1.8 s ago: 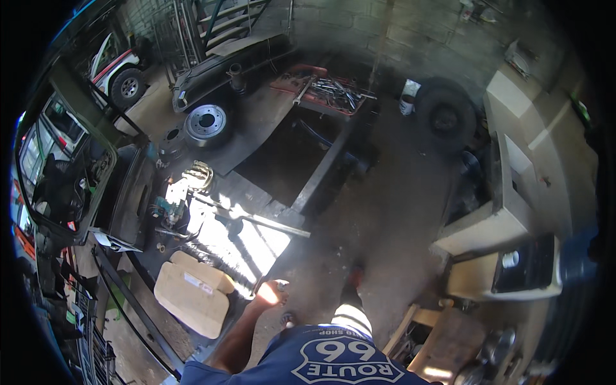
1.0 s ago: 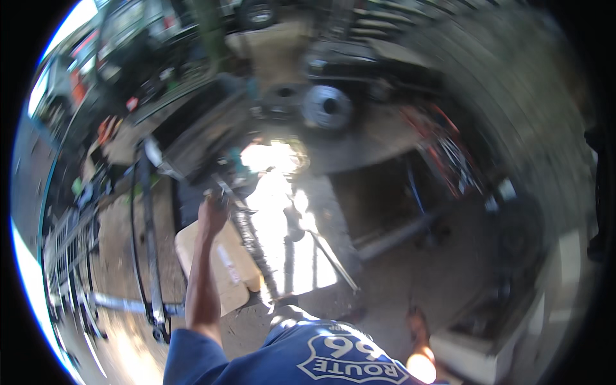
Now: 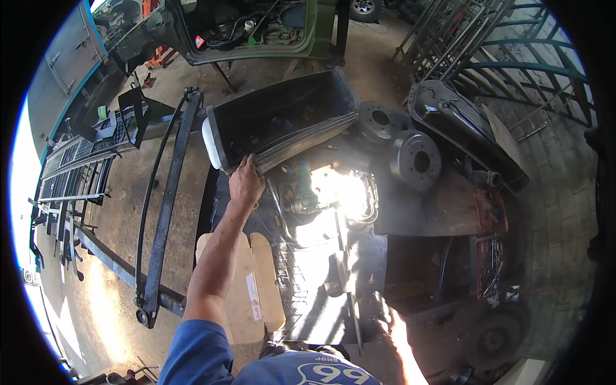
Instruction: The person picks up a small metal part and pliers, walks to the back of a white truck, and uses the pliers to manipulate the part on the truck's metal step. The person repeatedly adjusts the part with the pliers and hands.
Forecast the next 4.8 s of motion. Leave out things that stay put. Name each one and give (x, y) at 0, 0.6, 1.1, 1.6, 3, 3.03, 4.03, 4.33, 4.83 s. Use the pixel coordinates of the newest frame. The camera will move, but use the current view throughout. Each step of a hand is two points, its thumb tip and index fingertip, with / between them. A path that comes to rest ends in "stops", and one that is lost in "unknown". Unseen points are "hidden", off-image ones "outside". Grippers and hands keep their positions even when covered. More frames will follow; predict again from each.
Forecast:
dark rectangular plastic bin: (279, 120) (273, 121) (268, 122) (262, 118) (238, 165) stops
thin metal cable wire: hidden hidden hidden (322, 48) (303, 330) (302, 330) (301, 314) (293, 320) (261, 334)
left hand: (257, 176)/(252, 154) (261, 180)/(256, 158) (264, 183)/(259, 161) (256, 164)/(256, 147) (244, 303)/(239, 289) (244, 303)/(238, 288) (279, 331)/(272, 316) (278, 336)/(272, 322) (238, 321)/(238, 309)
right hand: (379, 322)/(388, 309) (304, 270)/(313, 258) (304, 102)/(305, 104) (358, 11)/(349, 15) (311, 308)/(303, 311) (309, 309)/(301, 311) (331, 306)/(325, 306) (314, 312)/(309, 308) (319, 307)/(315, 303)

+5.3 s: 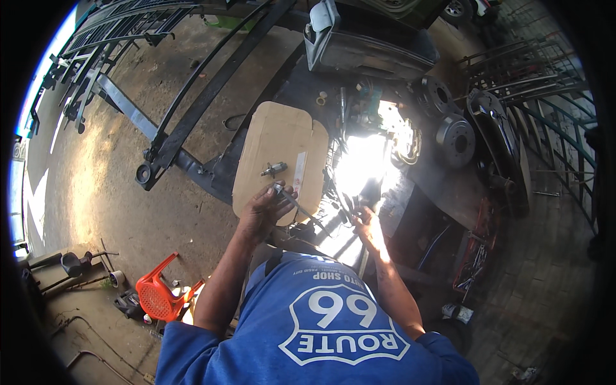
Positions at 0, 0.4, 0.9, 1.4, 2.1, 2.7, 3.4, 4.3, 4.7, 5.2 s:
dark metal pliers: hidden hidden hidden hidden hidden hidden hidden (342, 203) (342, 203) (332, 190)
thin metal cable wire: (304, 212) (309, 210) (301, 216) (308, 225) (322, 264) (334, 248) (231, 213) (304, 222) (289, 198) (293, 197)
left hand: (272, 188)/(284, 183) (295, 200)/(301, 195) (295, 213)/(301, 211) (308, 227)/(306, 224) (310, 274)/(307, 271) (308, 251)/(310, 249) (193, 230)/(194, 237) (295, 228)/(295, 226) (266, 224)/(268, 218) (267, 220)/(269, 216)
right hand: (353, 216)/(355, 208) (317, 214)/(322, 198) (309, 222)/(309, 217) (315, 230)/(317, 226) (346, 278)/(344, 267) (357, 255)/(356, 248) (454, 229)/(456, 227) (316, 222)/(313, 214) (344, 209)/(348, 199) (335, 207)/(345, 199)

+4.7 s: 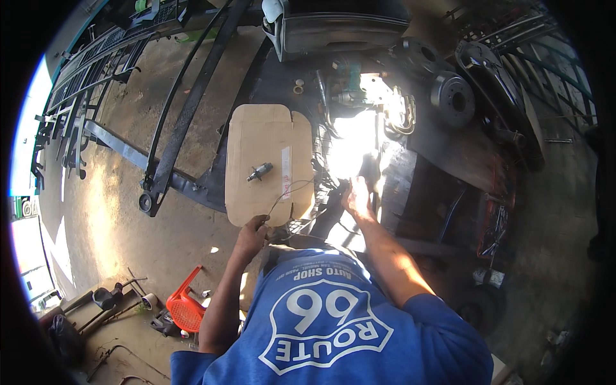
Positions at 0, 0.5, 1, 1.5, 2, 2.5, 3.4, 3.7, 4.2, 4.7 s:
dark metal pliers: (342, 187) (329, 178) (370, 225) (339, 205) (356, 213) (356, 198) (342, 205) (341, 206) (340, 212) (360, 233)
thin metal cable wire: (284, 195) (286, 194) (304, 184) (312, 192) (321, 205) (329, 214) (328, 214) (330, 216) (330, 216) hidden
left hand: (266, 227)/(268, 219) (264, 223)/(267, 218) (291, 193)/(294, 192) (307, 187)/(310, 184) (304, 185)/(310, 184) (316, 179)/(320, 178) (326, 192)/(328, 192) (325, 194)/(329, 195) (326, 204)/(324, 206) (355, 213)/(372, 196)
right hand: (348, 193)/(350, 183) (337, 194)/(346, 183) (370, 227)/(365, 209) (340, 228)/(344, 209) (351, 234)/(351, 218) (355, 234)/(355, 215) (338, 233)/(347, 219) (336, 231)/(343, 217) (336, 236)/(342, 223) (358, 259)/(357, 255)

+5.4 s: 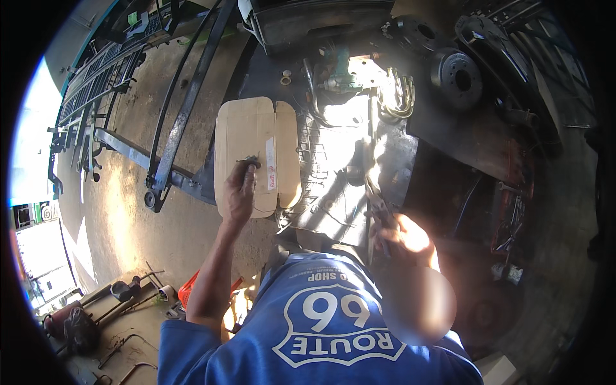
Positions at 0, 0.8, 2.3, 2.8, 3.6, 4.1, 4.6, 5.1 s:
small cylindrical metal part: (250, 164) (201, 187) (131, 219) (90, 240) (73, 239) (68, 242) (64, 240) (60, 235)
dark metal pliers: (379, 207) (281, 208) (125, 204) (80, 235) (66, 238) (63, 241) (59, 239) (56, 233)
thin metal cable wire: hidden (210, 241) (118, 241) (87, 245) (77, 254) (68, 249) (64, 244) (61, 239)
left hand: (254, 166)/(259, 164) (260, 248)/(260, 237) (118, 258)/(121, 254) (92, 258)/(94, 254) (77, 260)/(78, 257) (66, 248)/(66, 247) (64, 245)/(65, 244) (61, 241)/(62, 240)
right hand: (381, 232)/(372, 224) (277, 250)/(281, 228) (125, 225)/(129, 205) (79, 246)/(87, 237) (69, 246)/(71, 242) (64, 245)/(67, 245) (60, 242)/(63, 241) (58, 238)/(60, 237)

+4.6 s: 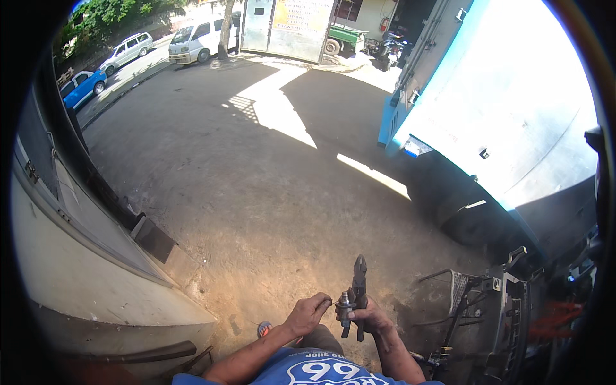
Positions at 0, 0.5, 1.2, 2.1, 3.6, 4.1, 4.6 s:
small cylindrical metal part: (344, 308) (344, 203) (327, 131) (340, 87) (378, 69) (393, 68) (407, 73)
dark metal pliers: (359, 291) (355, 188) (335, 123) (346, 83) (381, 68) (397, 67) (411, 73)
thin metal cable wire: (331, 304) (332, 199) hidden hidden (374, 70) (385, 69) hidden
left hand: (328, 302)/(328, 301) (329, 199)/(328, 201) (317, 127)/(317, 130) (335, 83)/(334, 87) (377, 69)/(376, 71) (389, 68)/(389, 70) (407, 71)/(407, 73)
right hand: (350, 314)/(342, 297) (345, 200)/(340, 197) (327, 127)/(326, 126) (340, 84)/(341, 84) (378, 67)/(380, 68) (393, 66)/(396, 68) (407, 70)/(410, 73)

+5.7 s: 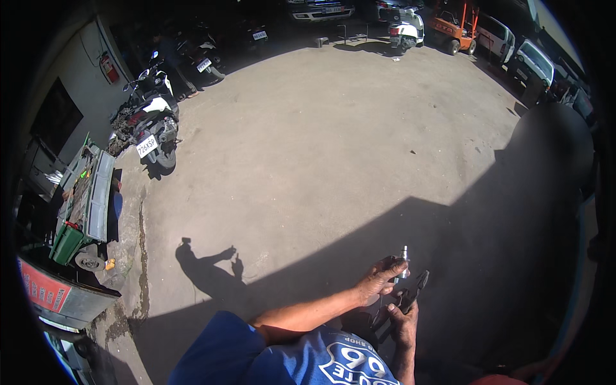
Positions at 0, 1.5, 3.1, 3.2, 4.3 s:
small cylindrical metal part: (401, 266) (450, 97) (532, 100) (533, 100) (546, 105)
dark metal pliers: (409, 297) (466, 106) hidden hidden hidden
thin metal cable wire: (380, 306) (455, 98) (532, 103) (533, 104) (547, 109)
left hand: (403, 264)/(404, 266) (459, 96)/(457, 101) (535, 102)/(534, 103) (536, 103)/(535, 104) (548, 108)/(547, 108)
right hand: (390, 304)/(398, 293) (461, 106)/(460, 107) (524, 172)/(524, 175) (524, 172)/(524, 175) (546, 162)/(545, 164)

